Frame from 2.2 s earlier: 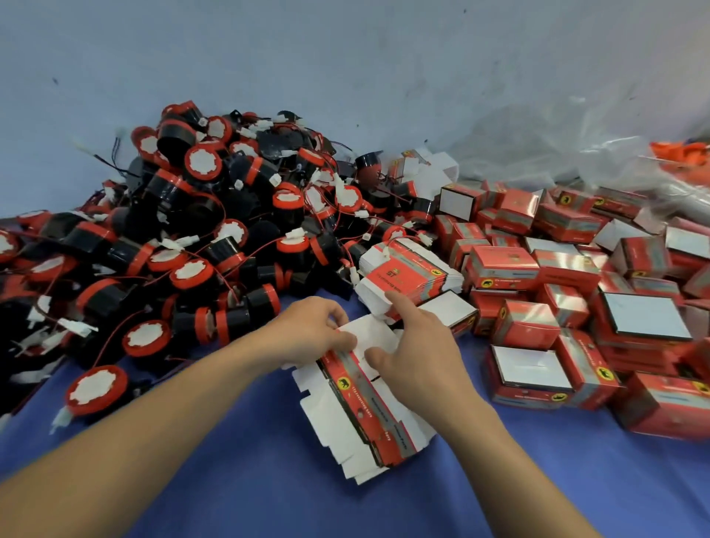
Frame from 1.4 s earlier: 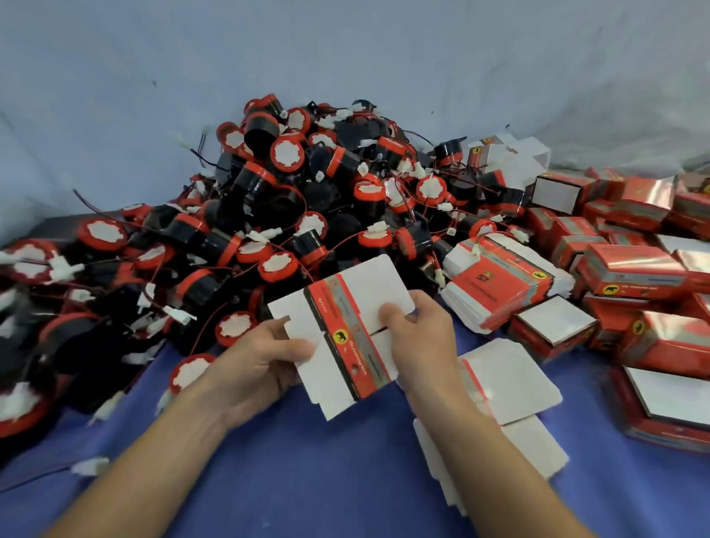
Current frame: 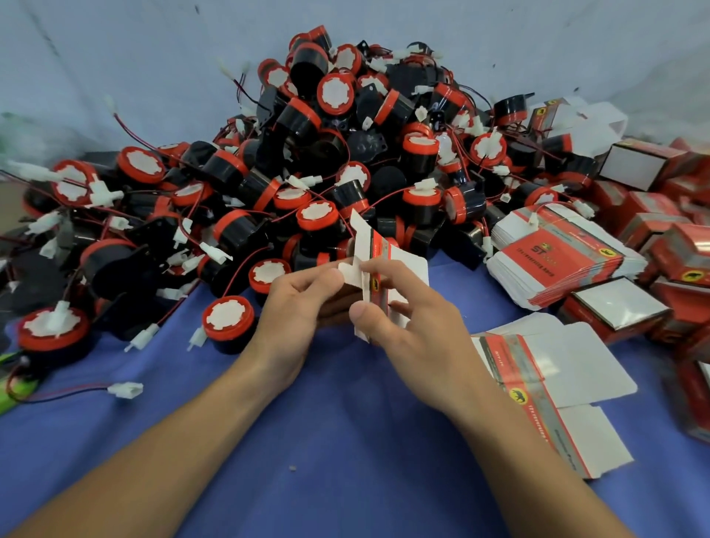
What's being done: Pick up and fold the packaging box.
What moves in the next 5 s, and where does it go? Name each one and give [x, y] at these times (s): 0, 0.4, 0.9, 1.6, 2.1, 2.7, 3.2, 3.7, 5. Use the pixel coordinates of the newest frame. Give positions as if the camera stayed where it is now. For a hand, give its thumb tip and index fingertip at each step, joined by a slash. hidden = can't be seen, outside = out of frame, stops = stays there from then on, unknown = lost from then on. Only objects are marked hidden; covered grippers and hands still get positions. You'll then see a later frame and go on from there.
red and white packaging box: [379, 280] [385, 295] [369, 305] [362, 303] [361, 302] [357, 318] [363, 313] [366, 330] [383, 315]
left hand: [342, 269]/[366, 264] [339, 274]/[360, 262] [340, 269]/[347, 264] [327, 252]/[355, 260] [347, 272]/[366, 245] [356, 269]/[383, 281] [336, 315]/[373, 266] [363, 286]/[382, 299] [364, 314]/[384, 305]
right hand: [357, 308]/[358, 268] [353, 310]/[394, 285] [352, 296]/[388, 299] [367, 287]/[383, 315] [372, 297]/[384, 298] [408, 293]/[386, 292] [420, 272]/[407, 248] [386, 289]/[378, 267] [402, 306]/[391, 281]

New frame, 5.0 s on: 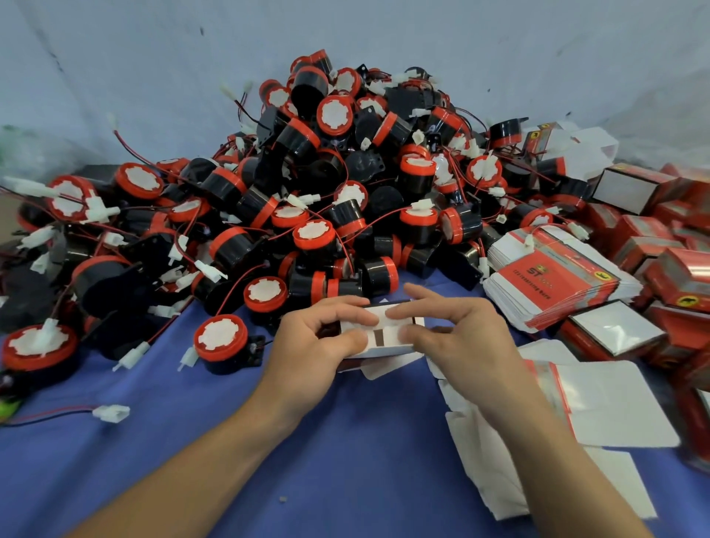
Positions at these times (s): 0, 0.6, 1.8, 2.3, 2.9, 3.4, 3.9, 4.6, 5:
red and white packaging box: [379, 336] [384, 330] [375, 331] [375, 333] [388, 303] [409, 298] [416, 316] [378, 355] [372, 358]
left hand: [359, 335]/[380, 327] [371, 339]/[382, 282] [364, 353]/[376, 298] [362, 347]/[376, 301] [387, 342]/[371, 274] [366, 309]/[368, 271] [387, 321]/[384, 281] [358, 310]/[381, 301] [360, 334]/[354, 339]
right hand: [399, 328]/[388, 302] [401, 308]/[397, 310] [386, 340]/[400, 322] [387, 343]/[397, 322] [421, 312]/[419, 292] [428, 292]/[423, 282] [399, 328]/[383, 317] [400, 336]/[391, 328] [405, 339]/[401, 353]

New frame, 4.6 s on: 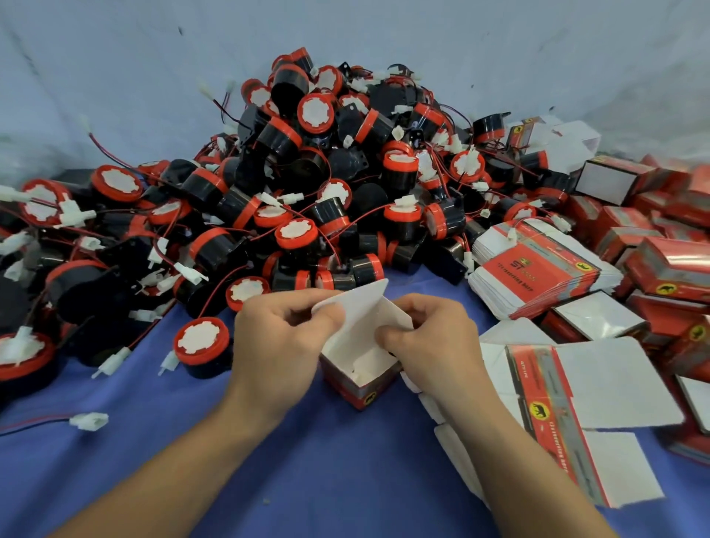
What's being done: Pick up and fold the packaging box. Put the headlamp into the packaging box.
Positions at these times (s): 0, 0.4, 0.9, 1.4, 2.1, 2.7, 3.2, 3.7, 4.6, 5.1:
red and white packaging box: [362, 353] [357, 356] [357, 357] [356, 354] [313, 348] [333, 345] [332, 348] [340, 350] [339, 329] [350, 354]
black and red wired headlamp: [334, 281] [334, 281] [334, 281] [334, 281] [334, 281] [415, 249] [422, 349] [414, 304] [333, 362] [342, 349]
left hand: [340, 308]/[362, 298] [343, 332]/[339, 338] [341, 335]/[332, 350] [340, 326]/[338, 341] [296, 288]/[310, 286] [314, 289]/[331, 289] [308, 289]/[330, 288] [316, 292]/[338, 294] [324, 362]/[355, 293] [337, 339]/[315, 248]
right hand: [385, 333]/[375, 325] [390, 336]/[386, 349] [388, 352]/[364, 336] [402, 348]/[364, 345] [373, 291]/[340, 267] [398, 265]/[414, 246] [434, 313]/[450, 364] [403, 329]/[403, 287] [308, 373]/[325, 361] [381, 317]/[376, 311]

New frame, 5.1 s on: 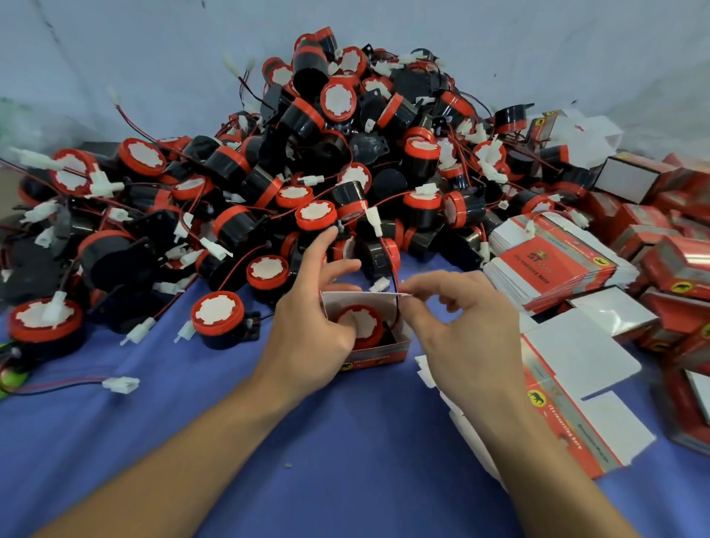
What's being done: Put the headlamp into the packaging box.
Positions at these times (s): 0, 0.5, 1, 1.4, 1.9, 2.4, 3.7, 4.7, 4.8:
red and white packaging box: [369, 333] [372, 327] [373, 329] [371, 329] [374, 326] [375, 325] [380, 319] [388, 315] [387, 314]
left hand: [356, 318]/[339, 229] [360, 315]/[354, 240] [366, 316]/[356, 241] [372, 318]/[357, 241] [374, 329]/[362, 245] [373, 325]/[361, 246] [378, 314]/[380, 258] [378, 324]/[407, 299] [377, 332]/[401, 316]
right hand: [400, 299]/[399, 292] [403, 268]/[387, 266] [397, 300]/[386, 261] [409, 297]/[402, 307] [404, 306]/[402, 305] [410, 296]/[399, 286] [398, 315]/[407, 320] [409, 313]/[384, 292] [413, 325]/[396, 318]

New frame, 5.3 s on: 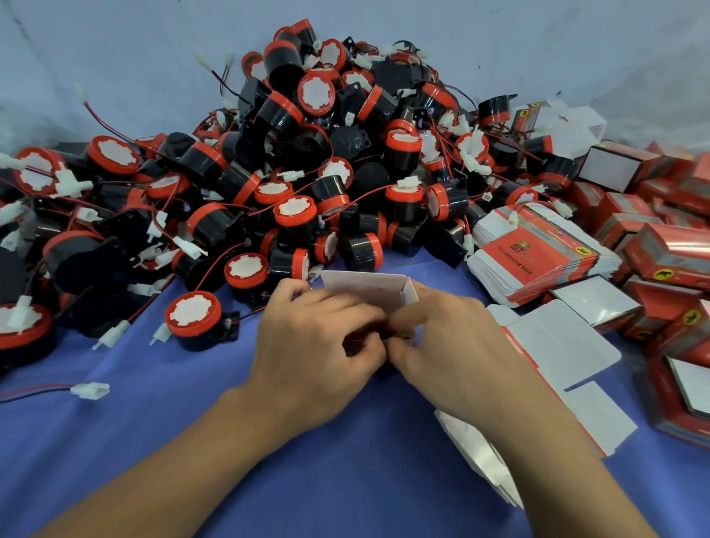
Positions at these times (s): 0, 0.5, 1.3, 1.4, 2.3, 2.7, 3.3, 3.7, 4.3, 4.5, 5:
red and white packaging box: [373, 313] [377, 309] [374, 310] [370, 308] [376, 312] [354, 314] [360, 326] [360, 330] stops
black and red wired headlamp: hidden hidden [359, 319] [357, 316] [364, 311] [353, 325] [354, 340] [356, 338] hidden hidden hidden
left hand: [373, 326]/[382, 318] [384, 331]/[391, 318] [377, 332]/[374, 304] [370, 312]/[361, 292] [344, 289]/[372, 273] [334, 272]/[332, 305] [346, 292]/[354, 294] [362, 324]/[378, 287] [327, 348]/[366, 310] [349, 347]/[363, 307] [346, 329]/[358, 303]
right hand: [387, 336]/[386, 342] [406, 315]/[405, 345] [399, 302]/[400, 305] [400, 302]/[402, 305] [407, 286]/[393, 296] [359, 305]/[361, 300] [382, 321]/[359, 307] [382, 319]/[365, 300] [388, 321]/[367, 293] [384, 353]/[368, 294] [392, 334]/[369, 296]

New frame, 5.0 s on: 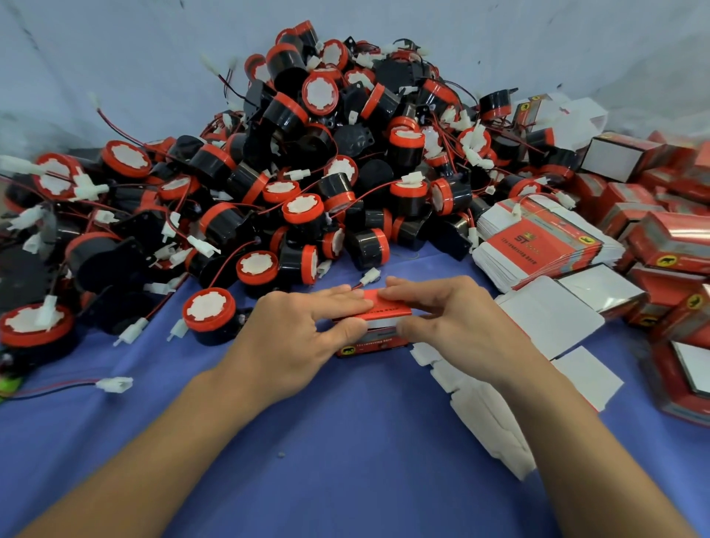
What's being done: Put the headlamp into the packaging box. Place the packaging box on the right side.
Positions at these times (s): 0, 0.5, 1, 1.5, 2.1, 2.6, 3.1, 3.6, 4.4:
red and white packaging box: [372, 324] [374, 323] [369, 323] [373, 321] [375, 316] [387, 288] outside outside outside
red and white packaging box: hidden hidden hidden hidden hidden [538, 348] [526, 356] [496, 337] [336, 298]
left hand: [357, 321]/[368, 295] [358, 325]/[363, 294] [355, 319]/[365, 305] [351, 348]/[365, 306] [368, 358]/[369, 302] [407, 296]/[384, 268] [527, 340]/[523, 301] [489, 305]/[471, 286] [325, 279]/[342, 275]
right hand: [401, 325]/[378, 288] [397, 320]/[376, 288] [391, 307]/[377, 289] [393, 312]/[379, 292] [392, 334]/[377, 284] [397, 302]/[404, 264] [592, 198]/[593, 192] [495, 295]/[527, 224] [382, 255]/[387, 282]

